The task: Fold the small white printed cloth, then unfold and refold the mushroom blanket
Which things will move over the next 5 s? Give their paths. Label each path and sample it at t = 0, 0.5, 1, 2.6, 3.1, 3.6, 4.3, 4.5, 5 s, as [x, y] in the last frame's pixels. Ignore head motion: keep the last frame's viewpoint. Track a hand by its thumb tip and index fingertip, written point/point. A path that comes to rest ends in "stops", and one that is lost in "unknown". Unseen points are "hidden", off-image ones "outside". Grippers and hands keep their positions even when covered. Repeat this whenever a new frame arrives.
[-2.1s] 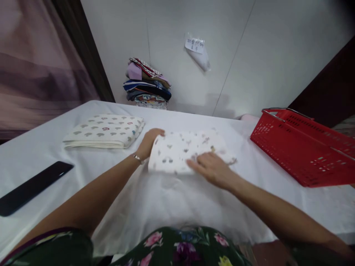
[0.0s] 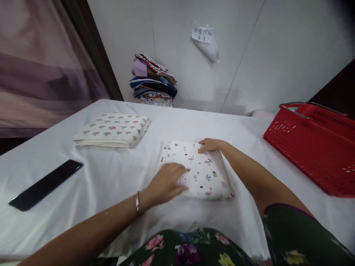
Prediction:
cream mushroom-print blanket: [113, 129] [113, 129] [113, 129] [113, 129] [113, 129] [117, 130] [145, 145] [160, 159] [167, 164]
left hand: [184, 187]/[187, 171] [176, 186]/[189, 178] [179, 176]/[187, 169] unknown
right hand: [200, 153]/[197, 147] [202, 155]/[199, 149] [192, 207]/[190, 175] outside [258, 150]/[251, 150] [198, 200]/[194, 207] [193, 156]/[190, 152] [188, 156]/[191, 147] [190, 165]/[191, 156]

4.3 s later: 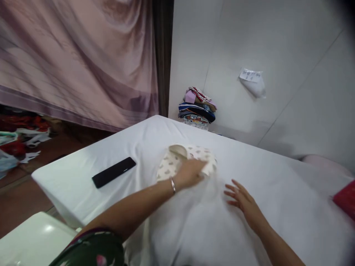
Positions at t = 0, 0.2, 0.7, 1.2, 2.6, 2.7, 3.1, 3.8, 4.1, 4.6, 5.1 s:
cream mushroom-print blanket: [184, 161] [195, 180] [201, 188] [200, 189] [201, 193] [201, 194] [203, 192] [202, 190] [204, 191] [200, 192] [216, 177]
left hand: [201, 177]/[205, 170] [221, 225]/[218, 213] [204, 203]/[206, 189] [203, 186]/[208, 187] [210, 171]/[204, 174] [213, 169]/[205, 173] [227, 174]/[218, 179] [188, 194]/[195, 200] [191, 190]/[192, 187] [213, 184]/[214, 186] [187, 179]/[187, 176]
right hand: [235, 191]/[229, 184] [228, 189]/[229, 179] [231, 201]/[230, 190] [230, 224]/[220, 200] [238, 209]/[230, 203] [240, 210]/[234, 195] [234, 205]/[234, 184] [220, 223]/[213, 216] [223, 204]/[223, 187] [214, 196]/[213, 177] [275, 160]/[275, 158]

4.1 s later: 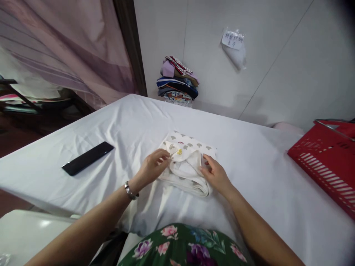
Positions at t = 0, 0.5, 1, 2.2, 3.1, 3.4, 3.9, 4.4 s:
cream mushroom-print blanket: [186, 163] [182, 164] [198, 148] [236, 58] [200, 161] [198, 161] [192, 163] [204, 160]
left hand: [170, 163]/[172, 160] [190, 153]/[192, 155] [166, 154]/[167, 151] [168, 42]/[157, 26] [138, 154]/[143, 155] [151, 146]/[152, 143] [146, 145]/[144, 140] [158, 160]/[158, 163]
right hand: [201, 169]/[201, 155] [192, 164]/[191, 148] [246, 127]/[246, 125] outside [261, 212]/[258, 216] [264, 203]/[257, 201] [225, 156]/[225, 147] [250, 148]/[248, 144]

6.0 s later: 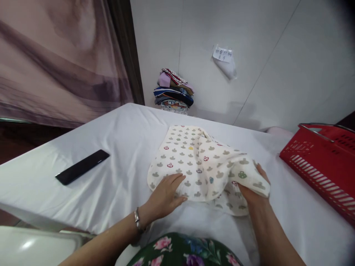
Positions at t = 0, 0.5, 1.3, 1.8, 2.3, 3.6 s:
cream mushroom-print blanket: [202, 168] [201, 167] [205, 157] [203, 163] [204, 165] [238, 170]
left hand: [184, 198]/[186, 178] [189, 191]/[191, 186] [192, 104]/[183, 107] [176, 151]/[175, 147] [168, 160]/[165, 154] [190, 163]/[194, 162]
right hand: [258, 165]/[243, 157] [247, 169]/[244, 161] [259, 115]/[251, 122] [238, 169]/[236, 165] [252, 197]/[258, 185] [220, 200]/[213, 197]

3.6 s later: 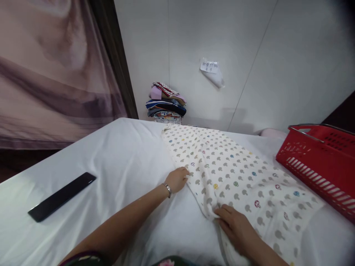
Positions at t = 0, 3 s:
cream mushroom-print blanket: [236, 181] [227, 146]
left hand: [185, 178]/[190, 176] [197, 72]/[189, 59]
right hand: [220, 219]/[213, 215] [283, 105]/[279, 101]

